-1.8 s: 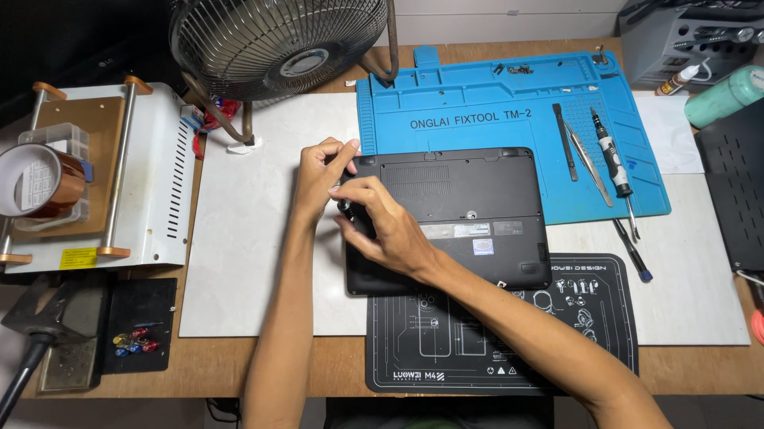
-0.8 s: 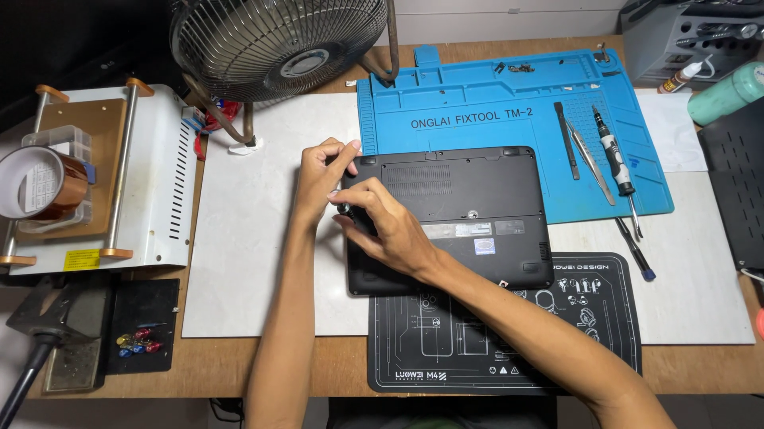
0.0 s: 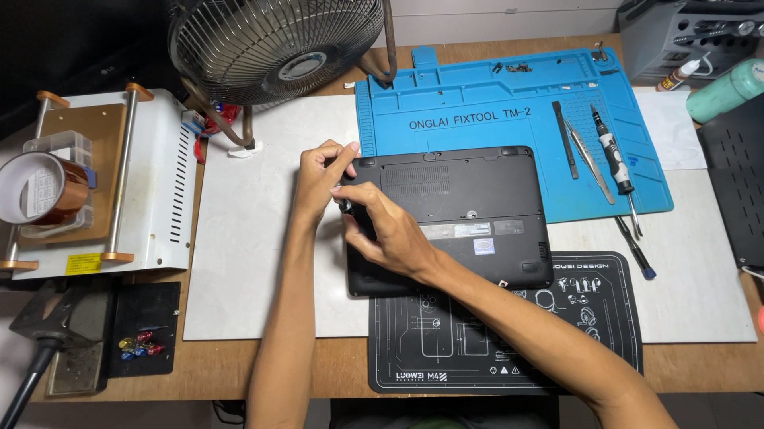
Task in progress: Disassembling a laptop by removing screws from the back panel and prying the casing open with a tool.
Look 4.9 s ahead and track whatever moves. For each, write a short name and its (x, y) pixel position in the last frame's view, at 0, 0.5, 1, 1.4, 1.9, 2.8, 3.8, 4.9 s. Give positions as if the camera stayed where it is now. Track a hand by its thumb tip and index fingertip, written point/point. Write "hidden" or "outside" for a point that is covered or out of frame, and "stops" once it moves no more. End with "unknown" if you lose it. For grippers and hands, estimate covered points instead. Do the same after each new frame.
black precision screwdriver with silver cap: (346, 207) (342, 211) (344, 213) (346, 210) (344, 212) (345, 213) (356, 186) (409, 130)
left hand: (357, 145)/(354, 175) (358, 144)/(355, 176) (359, 143)/(355, 175) (360, 144)/(355, 177) (359, 144)/(355, 177) (359, 144)/(355, 176) (358, 144)/(359, 154) (388, 156)/(393, 149)
right hand: (346, 219)/(333, 194) (341, 221)/(332, 195) (343, 222)/(332, 199) (341, 222)/(330, 196) (342, 222)/(330, 198) (344, 222)/(330, 196) (356, 198)/(356, 165) (405, 132)/(415, 112)

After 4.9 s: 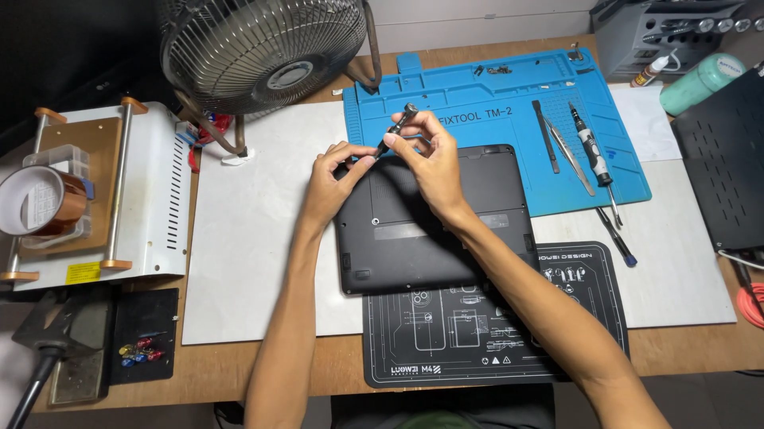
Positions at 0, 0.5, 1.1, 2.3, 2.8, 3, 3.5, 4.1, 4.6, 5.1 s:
black precision screwdriver with silver cap: (393, 132) (386, 137) (378, 131) (380, 130) (381, 129) (381, 128) (383, 129) (433, 97) (513, 74) (514, 74)
left hand: (374, 158)/(378, 151) (377, 165)/(378, 159) (371, 162)/(372, 158) (373, 162)/(374, 157) (376, 162)/(376, 159) (377, 162)/(377, 157) (371, 161)/(373, 158) (372, 157)/(378, 154) (422, 100)/(427, 103) (425, 96)/(423, 97)
right hand: (388, 135)/(398, 115) (410, 127)/(425, 99) (630, 14)/outside unknown

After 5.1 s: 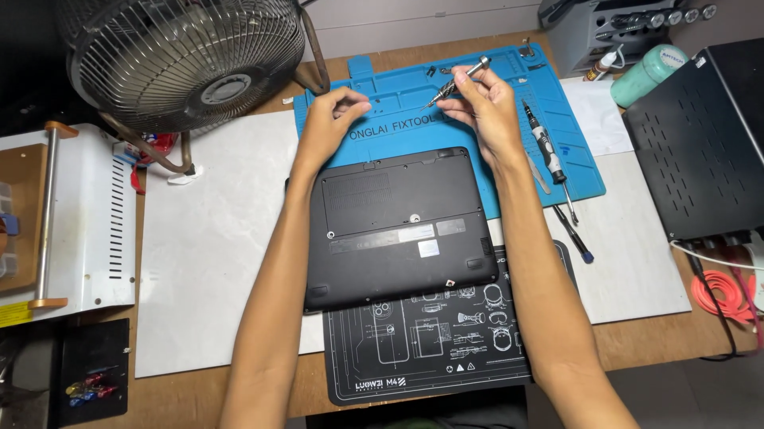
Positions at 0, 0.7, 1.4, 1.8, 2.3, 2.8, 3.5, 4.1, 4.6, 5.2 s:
black precision screwdriver with silver cap: (457, 82) (399, 109) (326, 214) (323, 222) (315, 229) stops
left hand: (371, 107)/(370, 108) (305, 145)/(305, 162) (312, 142)/(306, 167) (316, 146)/(301, 177) (316, 149)/(299, 179) (317, 149)/(300, 179) (311, 145)/(306, 164) stops
right hand: (457, 75)/(452, 71) (395, 115)/(404, 86) (325, 227)/(328, 195) (320, 235)/(323, 210) (316, 242)/(311, 221) stops

